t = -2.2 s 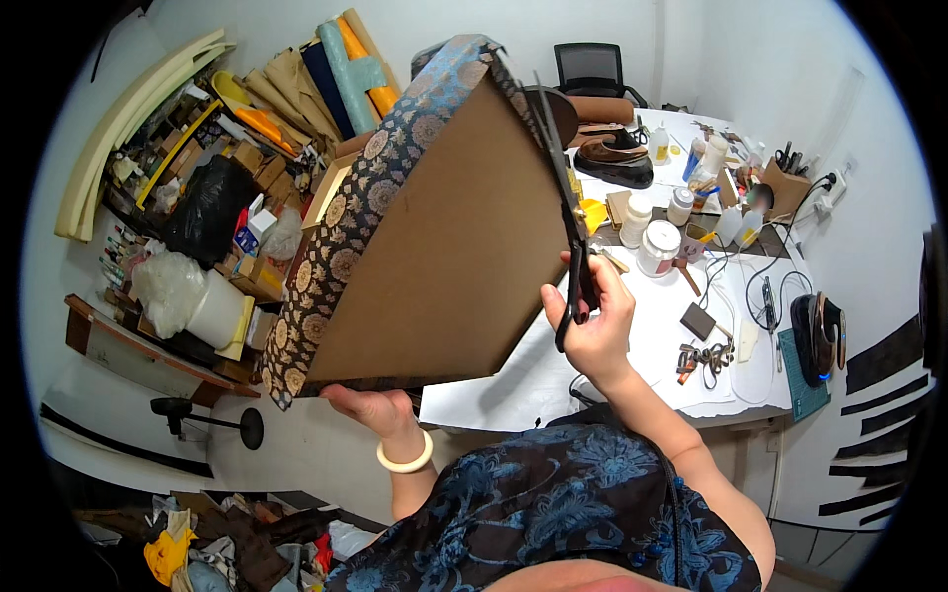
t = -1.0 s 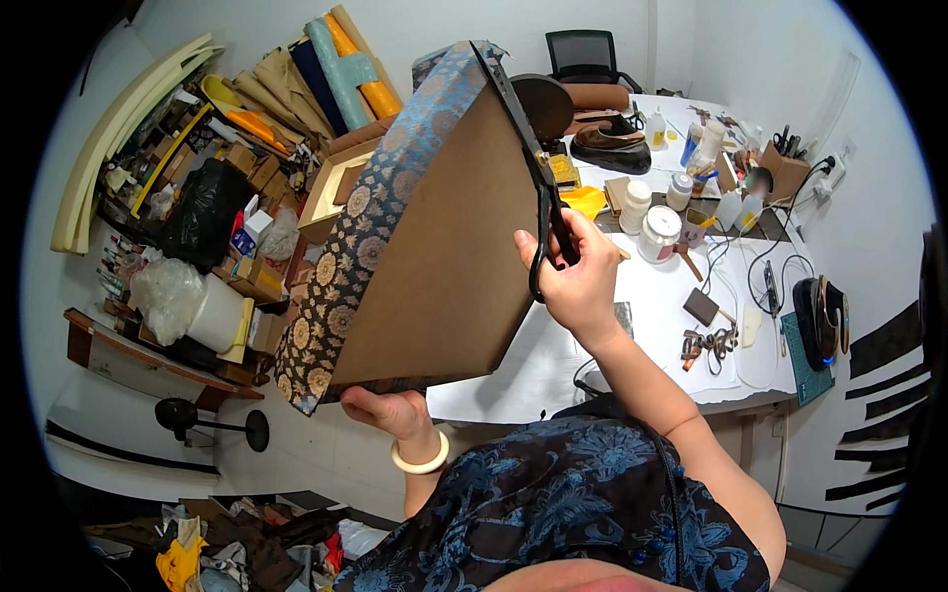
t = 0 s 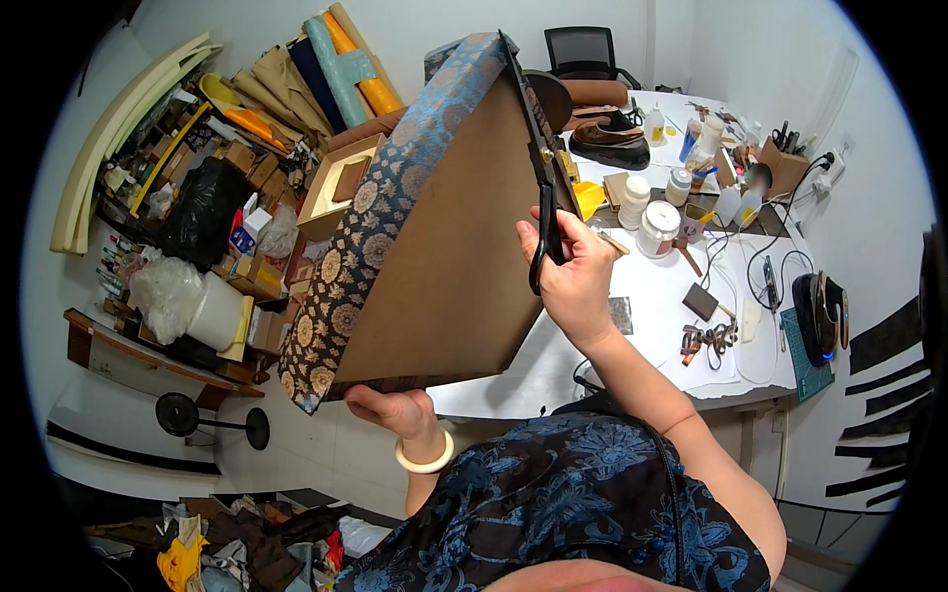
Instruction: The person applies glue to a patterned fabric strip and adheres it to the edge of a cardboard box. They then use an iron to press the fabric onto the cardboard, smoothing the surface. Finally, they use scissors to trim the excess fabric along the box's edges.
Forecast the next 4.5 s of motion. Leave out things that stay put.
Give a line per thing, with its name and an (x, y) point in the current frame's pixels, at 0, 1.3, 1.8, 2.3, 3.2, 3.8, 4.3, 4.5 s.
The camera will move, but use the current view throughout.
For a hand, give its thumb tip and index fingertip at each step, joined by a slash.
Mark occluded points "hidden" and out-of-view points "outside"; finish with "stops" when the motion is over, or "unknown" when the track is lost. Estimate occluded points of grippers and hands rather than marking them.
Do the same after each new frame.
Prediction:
cardboard box lid with patterned fabric edges: (437, 240) (440, 340) (439, 305) (543, 329) (508, 351) stops
large black tailor's scissors: (541, 166) (602, 255) (690, 275) (700, 348) (644, 315) stops
left hand: (343, 396)/(337, 347) (416, 251)/(407, 277) (300, 258)/(315, 256) (416, 347)/(442, 342) (481, 493)/(478, 505) (530, 478)/(531, 486) (464, 444)/(469, 444) (420, 425)/(422, 424)
right hand: (520, 229)/(542, 244) (600, 323)/(600, 307) (672, 315)/(680, 313) (684, 385)/(704, 377) (701, 486)/(709, 482) (647, 483)/(644, 493) (691, 417)/(687, 424) (702, 364)/(700, 361)

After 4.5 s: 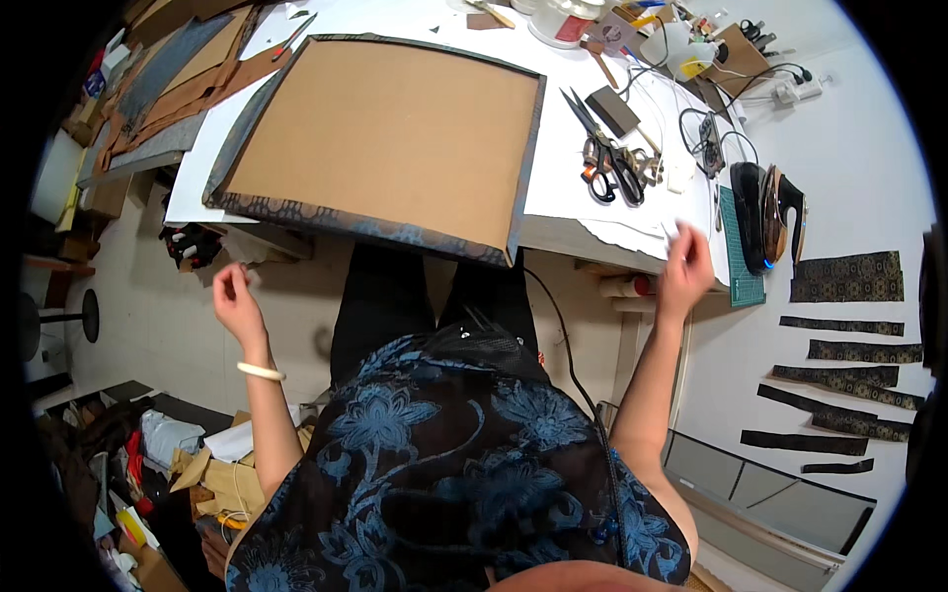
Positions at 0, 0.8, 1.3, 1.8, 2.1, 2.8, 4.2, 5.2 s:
cardboard box lid with patterned fabric edges: (388, 145) (363, 131) (335, 134) (339, 155) (353, 149) (363, 147) (332, 145) (337, 151)
large black tailor's scissors: (604, 148) (604, 148) (604, 148) (604, 148) (609, 142) (620, 129) (312, 135) (341, 137)
left hand: (236, 270)/(240, 269) (214, 213)/(210, 206) (212, 201)/(208, 196) (215, 205)/(214, 200) (203, 215)/(207, 206) (207, 197)/(211, 192) (216, 194)/(217, 198) (211, 191)/(219, 195)
right hand: (677, 234)/(673, 231) (234, 202)/(234, 190) (236, 210)/(228, 207) (250, 159)/(247, 156) (528, 99)/(529, 93) (630, 159)/(639, 127) (340, 129)/(326, 117) (370, 160)/(354, 124)

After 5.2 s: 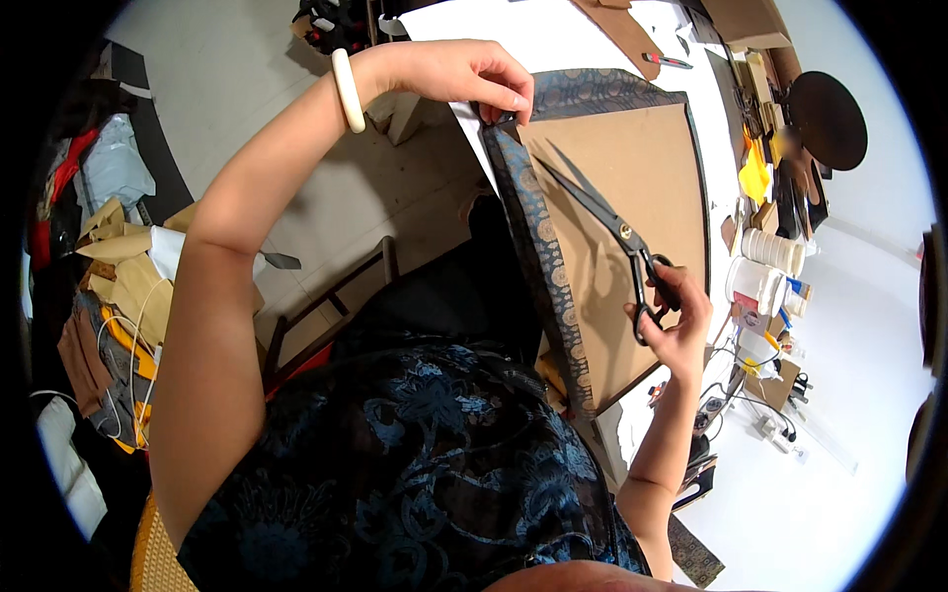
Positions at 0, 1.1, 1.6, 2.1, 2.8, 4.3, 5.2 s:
large black tailor's scissors: (624, 234) (645, 181) (634, 183) (636, 183) (628, 173) stops
left hand: (520, 114)/(515, 123) (496, 141)/(502, 128) (491, 156)/(499, 139) (495, 153)/(503, 142) (490, 153)/(500, 141) (499, 166)/(509, 143) (502, 165)/(509, 140)
right hand: (631, 304)/(654, 268) (687, 244)/(699, 201) (680, 232)/(688, 197) (680, 233)/(688, 197) (674, 216)/(680, 184) (659, 217)/(668, 181) (664, 215)/(670, 180)

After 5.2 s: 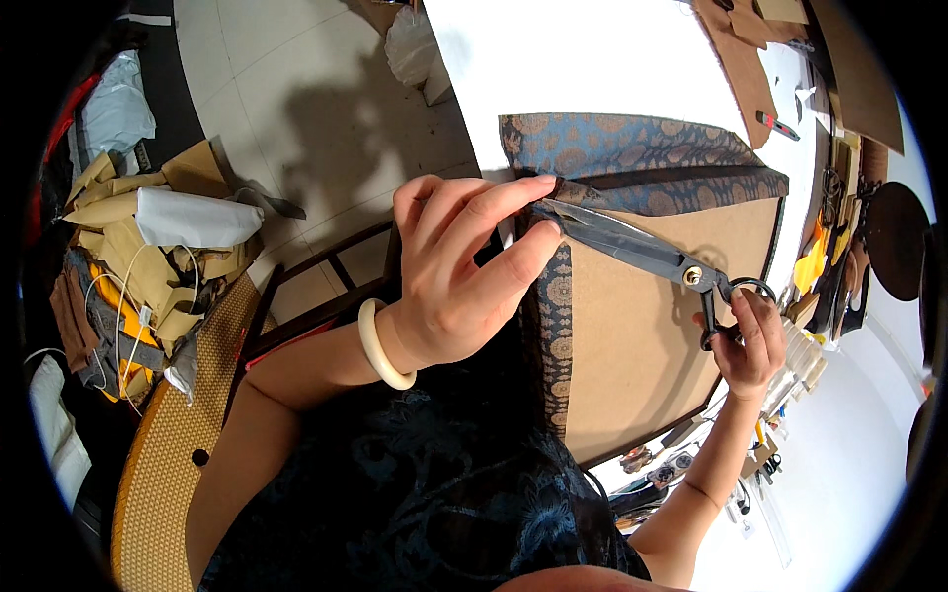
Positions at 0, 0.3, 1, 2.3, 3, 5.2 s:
cardboard box lid with patterned fabric edges: (649, 303) (651, 304) (650, 306) (636, 281) (636, 281) (628, 273)
large black tailor's scissors: (690, 275) (688, 273) (686, 272) (762, 408) (644, 476) (648, 482)
left hand: (534, 241)/(551, 224) (534, 241)/(552, 224) (534, 244)/(551, 229) (275, 140)/(261, 108) (669, 134)/(667, 90) (589, 411)/(593, 407)
right hand: (709, 322)/(733, 289) (705, 321)/(731, 288) (711, 309)/(730, 286) (710, 427)/(733, 425) (625, 469)/(631, 472) unknown

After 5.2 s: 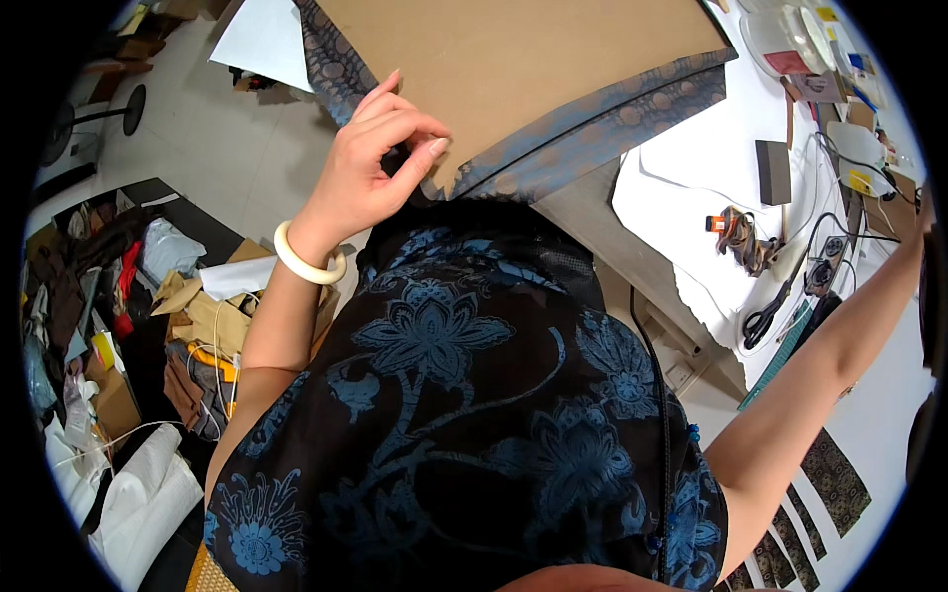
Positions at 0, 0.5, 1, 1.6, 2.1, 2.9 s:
cardboard box lid with patterned fabric edges: (511, 67) (525, 72) (522, 77) (517, 81) stops
small iron with yellow handle: hidden (580, 219) (561, 219) (554, 236) (548, 231) (549, 219)
left hand: (437, 146)/(440, 140) (418, 186)/(447, 175) (436, 180)/(442, 183) (444, 185)/(452, 184) (449, 186)/(458, 184) (453, 184)/(456, 183)

